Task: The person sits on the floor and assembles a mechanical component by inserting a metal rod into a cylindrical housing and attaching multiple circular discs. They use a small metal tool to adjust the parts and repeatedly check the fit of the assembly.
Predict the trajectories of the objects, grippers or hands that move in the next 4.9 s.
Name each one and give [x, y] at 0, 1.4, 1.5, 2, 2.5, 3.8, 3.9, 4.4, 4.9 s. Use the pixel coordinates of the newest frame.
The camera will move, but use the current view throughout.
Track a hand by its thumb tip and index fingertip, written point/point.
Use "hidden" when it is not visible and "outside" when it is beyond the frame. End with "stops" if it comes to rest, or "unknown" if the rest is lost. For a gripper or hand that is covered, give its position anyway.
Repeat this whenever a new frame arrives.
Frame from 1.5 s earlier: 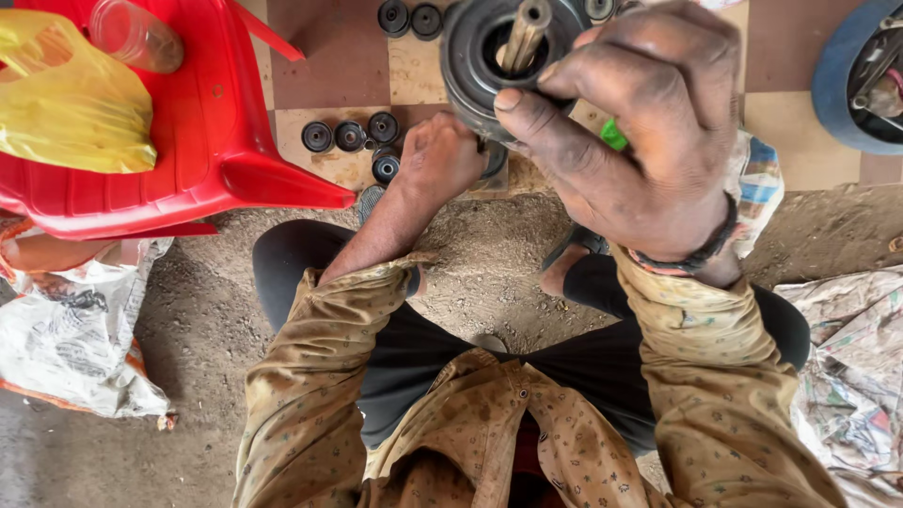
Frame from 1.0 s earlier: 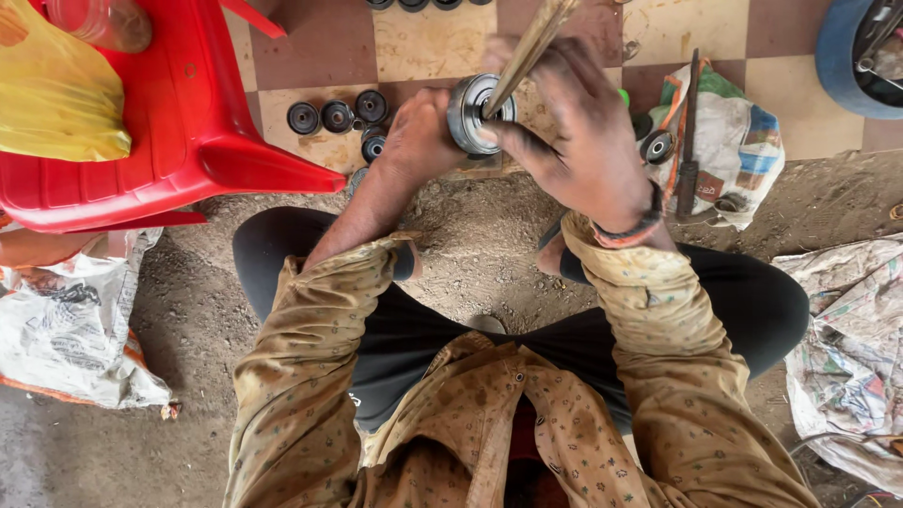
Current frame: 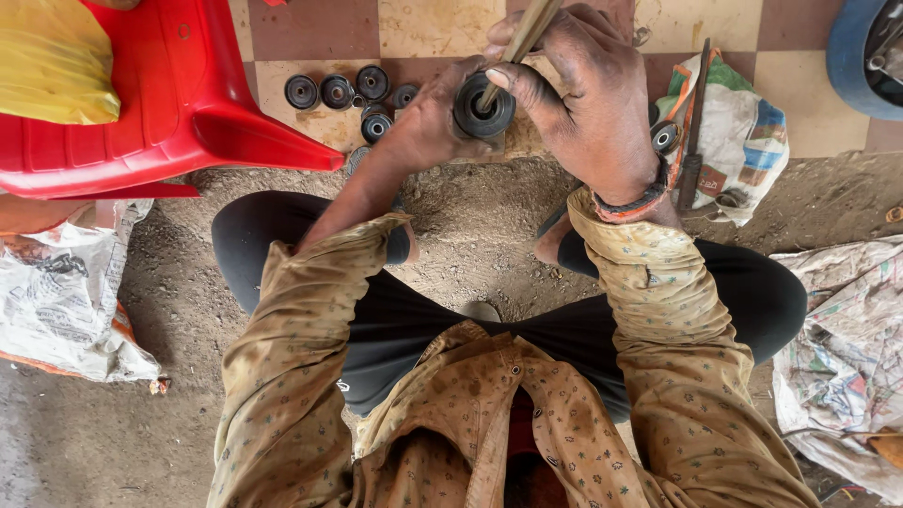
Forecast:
shock absorber cylinder with long metal rod: [490, 102] [479, 56] [491, 59] [473, 31] [486, 41] [452, 52] [457, 54] [464, 56] [468, 52]
round grooved metal seal disc: [483, 106] [485, 61] [468, 66] [463, 36] [465, 50] [460, 59] [465, 61] [469, 59] [475, 54]
left hand: [488, 148]/[479, 65] [488, 95]/[454, 35] [482, 88]/[452, 32] [468, 76]/outside [477, 87]/[444, 13] [454, 69]/[444, 47] [458, 67]/[448, 47] [468, 67]/[453, 42] [471, 63]/[458, 37]
right hand: [500, 80]/[508, 53] [436, 47]/outside [423, 76]/outside [447, 94]/[431, 32] [434, 83]/[439, 2] [452, 108]/[480, 19] [452, 107]/[482, 18] [457, 107]/[497, 13] [462, 102]/[501, 8]

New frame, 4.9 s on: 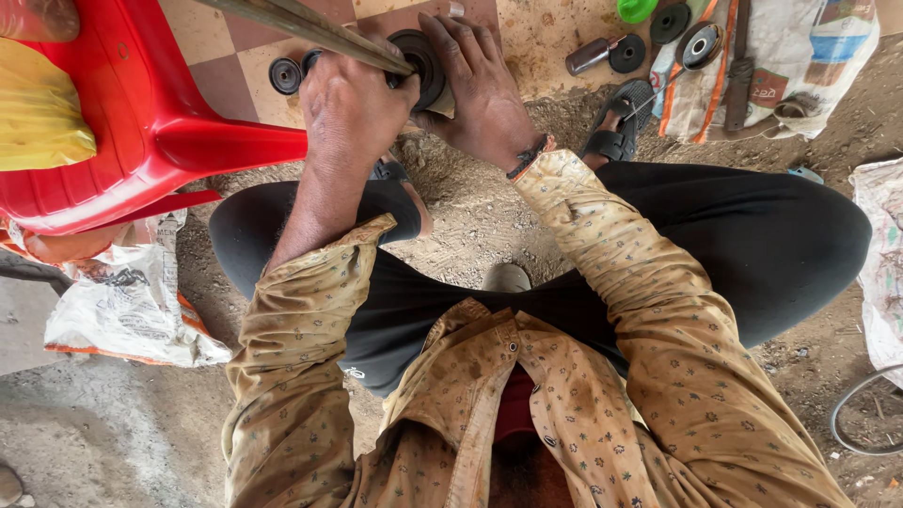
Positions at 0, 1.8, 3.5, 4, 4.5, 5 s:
shock absorber cylinder with long metal rod: [406, 68] [362, 31] [383, 39] [390, 37] [374, 83] [350, 77]
round grooved metal seal disc: [415, 68] [348, 53] [375, 53] [381, 48] [373, 81] [363, 99]
flat black rubber disc: hidden hidden hidden hidden [565, 3] outside
left hand: [413, 79]/[391, 55] [327, 82]/[315, 61] [368, 124]/[363, 80] [374, 102]/[363, 66] [366, 101]/[358, 76] [362, 91]/[350, 67]

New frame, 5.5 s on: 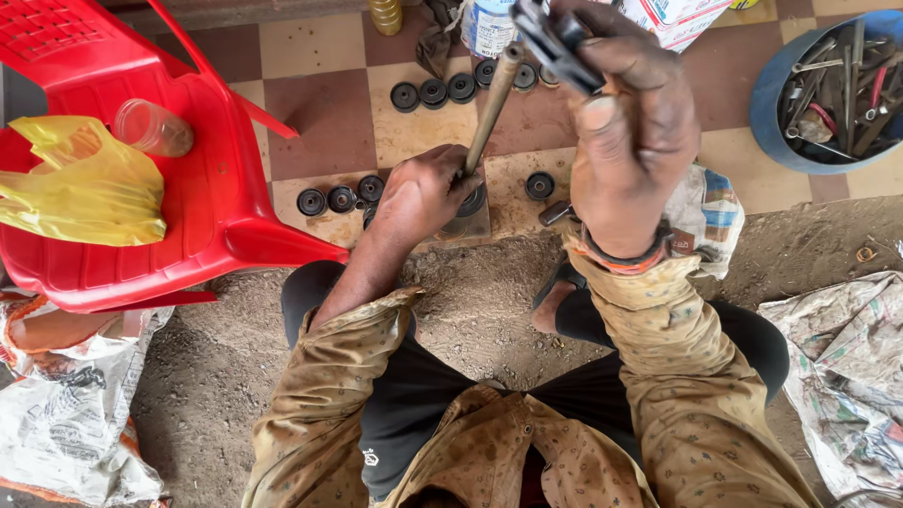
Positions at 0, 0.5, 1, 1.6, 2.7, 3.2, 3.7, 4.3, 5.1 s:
shock absorber cylinder with long metal rod: [468, 172] [464, 170] [461, 173] [459, 172] hidden [452, 184] [451, 194] [472, 194] [456, 207]
flat black rubber disc: [556, 45] [480, 59] [488, 74] [481, 73] hidden [457, 188] [460, 195] [469, 193] [460, 207]
thin screwdriver: hidden hidden hidden hidden hidden hidden [609, 237] [621, 227] [499, 211]
left hand: [477, 181]/[469, 167] [469, 183]/[458, 170] [471, 178]/[468, 165] [470, 176]/[467, 161] [390, 165]/[386, 136] [453, 189]/[443, 178] [453, 195]/[442, 184] [466, 201]/[459, 188] [451, 210]/[443, 199]
right hand: [591, 108]/[602, 54] [474, 137]/outside [482, 133]/[512, 46] [476, 140]/[552, 32] unknown

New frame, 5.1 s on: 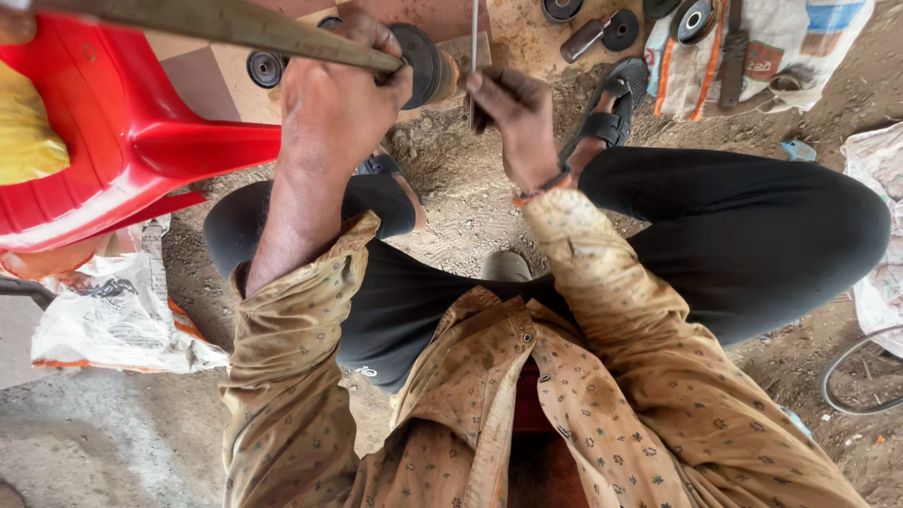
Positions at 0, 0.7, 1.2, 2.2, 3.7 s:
shock absorber cylinder with long metal rod: [406, 65] [397, 66] [397, 69] [400, 63] [408, 7]
flat black rubber disc: [412, 65] [405, 65] [407, 70] [408, 61] [422, 2]
thin screwdriver: [474, 59] [438, 99] [429, 104] [423, 82] [418, 20]
left hand: [400, 71]/[384, 55] [397, 70]/[382, 53] [394, 75]/[380, 61] [388, 70]/[374, 56] [401, 22]/outside
right hand: [491, 79]/[480, 83] [434, 124]/[434, 133] [427, 124]/[427, 133] [436, 124]/[439, 125] [432, 86]/[443, 103]

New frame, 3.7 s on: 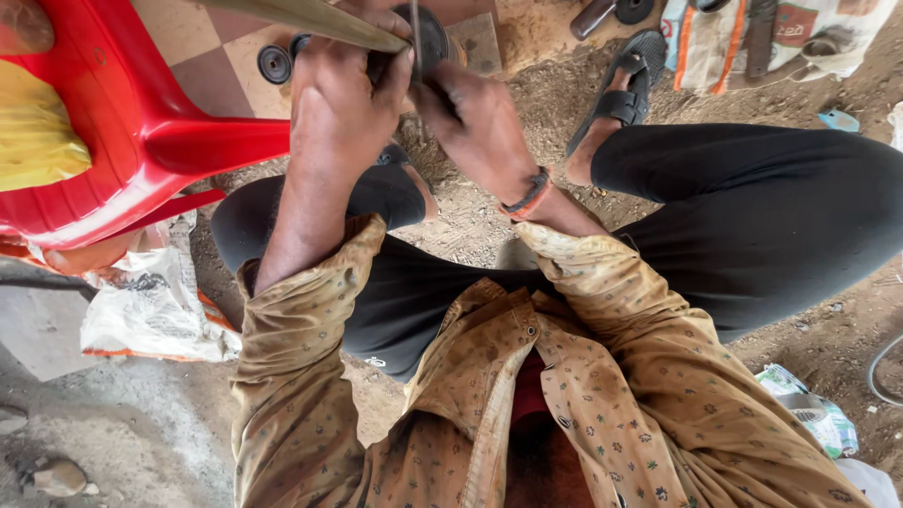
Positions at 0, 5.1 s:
shock absorber cylinder with long metal rod: [406, 45] [338, 150]
flat black rubber disc: [419, 40] [280, 184]
left hand: [401, 58]/[398, 39] [275, 184]/[248, 171]

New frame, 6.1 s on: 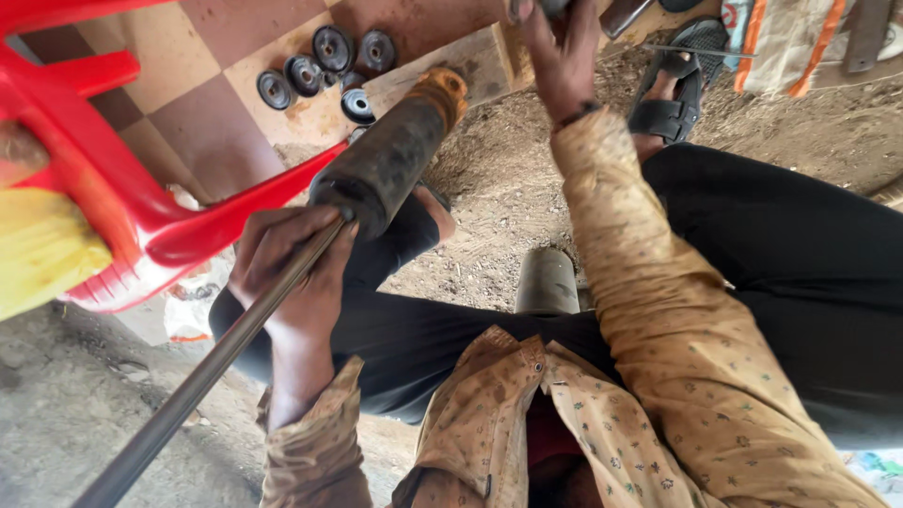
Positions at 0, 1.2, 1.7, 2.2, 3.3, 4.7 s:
shock absorber cylinder with long metal rod: [370, 183] [351, 215] [353, 213] [357, 208] [361, 203] [333, 173]
flat black rubber disc: [348, 206] [357, 208] [358, 205] [359, 201] [362, 198] [353, 176]
round metal end cap: [543, 7] hidden [510, 82] [496, 93] [507, 72] [538, 358]
left hand: [348, 221]/[323, 215] [360, 217]/[333, 212] [366, 215]/[342, 220] [366, 213]/[341, 208] [368, 211]/[342, 204] [355, 188]/[334, 167]

